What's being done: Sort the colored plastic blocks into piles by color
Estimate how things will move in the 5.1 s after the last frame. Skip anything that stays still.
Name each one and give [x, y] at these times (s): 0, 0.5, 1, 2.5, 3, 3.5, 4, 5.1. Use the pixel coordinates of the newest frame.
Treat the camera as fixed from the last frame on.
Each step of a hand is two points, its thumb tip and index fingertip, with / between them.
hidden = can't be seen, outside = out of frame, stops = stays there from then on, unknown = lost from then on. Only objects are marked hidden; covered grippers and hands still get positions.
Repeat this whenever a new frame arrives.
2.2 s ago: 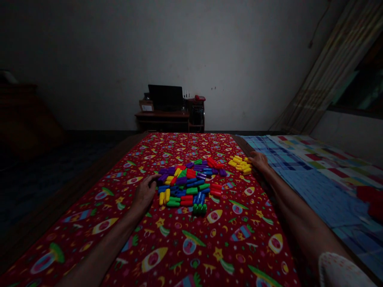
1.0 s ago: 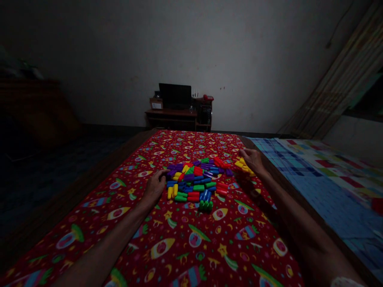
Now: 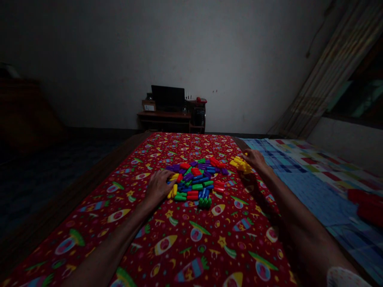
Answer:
yellow plastic block: [172, 191] [172, 191] [172, 191] [172, 191] [197, 172] [243, 161] hidden hidden
red plastic block: [196, 171] [196, 171] [196, 171] [196, 171] [196, 171] [196, 171] [196, 171] [186, 172]
left hand: [175, 180]/[175, 177] [173, 180]/[175, 177] [171, 178]/[170, 177] [164, 177]/[168, 177] [164, 176]/[168, 177] [164, 177]/[168, 177] [164, 176]/[168, 176] [159, 172]/[164, 166]
right hand: [241, 156]/[241, 154] [228, 155]/[226, 158] [195, 182]/[190, 182] [188, 188]/[184, 185] [197, 169]/[196, 170] [243, 156]/[241, 158] [224, 156]/[222, 160] [188, 173]/[186, 169]

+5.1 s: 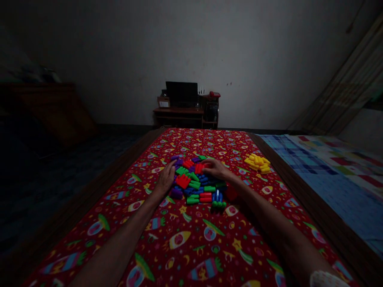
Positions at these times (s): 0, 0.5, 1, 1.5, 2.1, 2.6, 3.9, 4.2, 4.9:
red plastic block: [199, 168] [229, 160] [234, 158] [233, 158] hidden hidden hidden hidden hidden
red plastic block: [188, 164] [188, 164] [188, 164] [188, 164] [188, 164] [188, 164] [229, 160] [233, 161] hidden
red plastic block: [183, 181] [183, 181] [183, 181] [183, 181] [183, 181] [183, 181] [183, 181] [183, 181] [230, 154]
left hand: [174, 167]/[178, 162] [174, 168]/[179, 165] [174, 168]/[179, 167] stops
right hand: [201, 170]/[199, 166] [225, 157]/[226, 157] [234, 155]/[235, 155] [234, 161]/[232, 158] [222, 166]/[221, 166] unknown

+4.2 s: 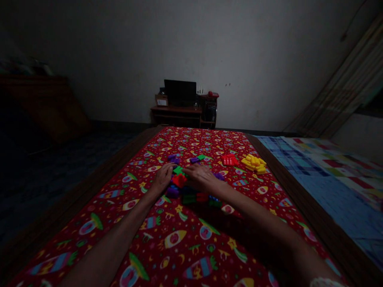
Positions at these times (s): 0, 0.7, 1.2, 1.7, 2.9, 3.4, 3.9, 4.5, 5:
red plastic block: [179, 180] [228, 154] hidden hidden hidden hidden hidden hidden hidden
red plastic block: [228, 193] [228, 193] [228, 193] [230, 163] [228, 163] hidden hidden hidden hidden
red plastic block: [203, 197] [203, 197] [203, 197] [203, 197] [198, 197] [203, 183] [207, 170] hidden hidden
left hand: [172, 168]/[178, 167] [172, 167]/[178, 168] [172, 167]/[178, 168] [172, 167]/[178, 169] [172, 167]/[178, 168] [172, 168]/[178, 168] [178, 169]/[182, 164] [172, 165]/[172, 164] [168, 169]/[170, 163]
right hand: [187, 181]/[184, 175] [229, 157]/[225, 150] [223, 165]/[222, 169] [237, 171]/[233, 165] [206, 202]/[195, 197] [213, 168]/[206, 162] [205, 171]/[202, 168] [222, 159]/[218, 159] [199, 175]/[198, 179]

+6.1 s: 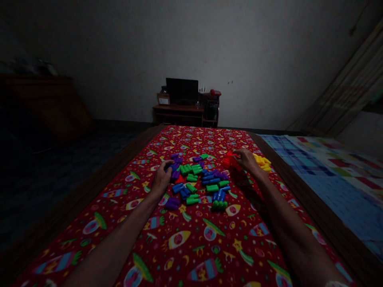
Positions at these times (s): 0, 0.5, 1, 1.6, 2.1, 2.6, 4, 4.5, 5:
red plastic block: [180, 179] [204, 166] [227, 154] hidden hidden hidden hidden hidden hidden
left hand: [170, 168]/[173, 163] [168, 167]/[172, 162] [169, 167]/[172, 162] [169, 167]/[173, 163] [168, 163]/[168, 156] [195, 157]/[197, 159] [214, 216]/[217, 204] [176, 192]/[182, 178] [176, 192]/[183, 179]
right hand: [234, 156]/[231, 155] [174, 179]/[176, 178] [219, 153]/[218, 148] [237, 156]/[235, 156] [219, 155]/[216, 162] [199, 156]/[191, 164] [247, 161]/[241, 156] [245, 156]/[244, 154] [236, 149]/[241, 152]

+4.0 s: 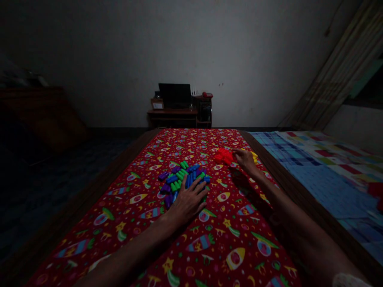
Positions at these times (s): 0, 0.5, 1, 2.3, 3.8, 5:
blue plastic block: hidden hidden hidden hidden [196, 182] [253, 173]
left hand: [207, 203]/[209, 193] [173, 185]/[178, 173] [173, 185]/[179, 174] [173, 186]/[179, 175] [174, 172]/[177, 166] [192, 191]/[190, 187]
right hand: [235, 155]/[230, 152] [234, 152]/[234, 150] [226, 146]/[231, 148] [227, 151]/[225, 149] [193, 189]/[189, 184] [254, 169]/[251, 169]

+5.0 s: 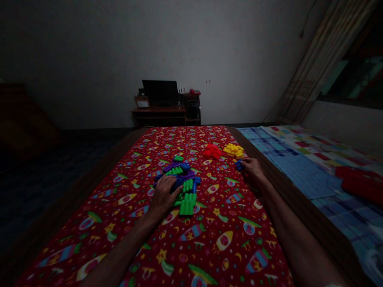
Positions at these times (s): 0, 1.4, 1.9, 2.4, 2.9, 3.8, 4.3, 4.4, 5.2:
blue plastic block: [197, 181] [197, 181] [196, 181] [235, 164] hidden hidden hidden hidden hidden
blue plastic block: hidden [176, 180] [174, 180] [170, 176] [189, 185] [238, 164] stops
blue plastic block: [185, 167] [185, 167] [185, 167] [185, 167] [185, 167] [185, 167] [184, 166] [184, 166] [206, 164]
left hand: [182, 186]/[180, 183] [163, 178]/[166, 172] [172, 181]/[173, 174] [170, 180]/[168, 177] [189, 189]/[186, 188] [152, 176]/[156, 172] [153, 177]/[158, 174] stops
right hand: [240, 162]/[238, 162] [243, 156]/[240, 157] [197, 188]/[186, 178] [235, 168]/[230, 164] [192, 186]/[187, 181] [238, 154]/[235, 155] [181, 166]/[180, 167] [182, 170]/[178, 169] [205, 162]/[202, 161]

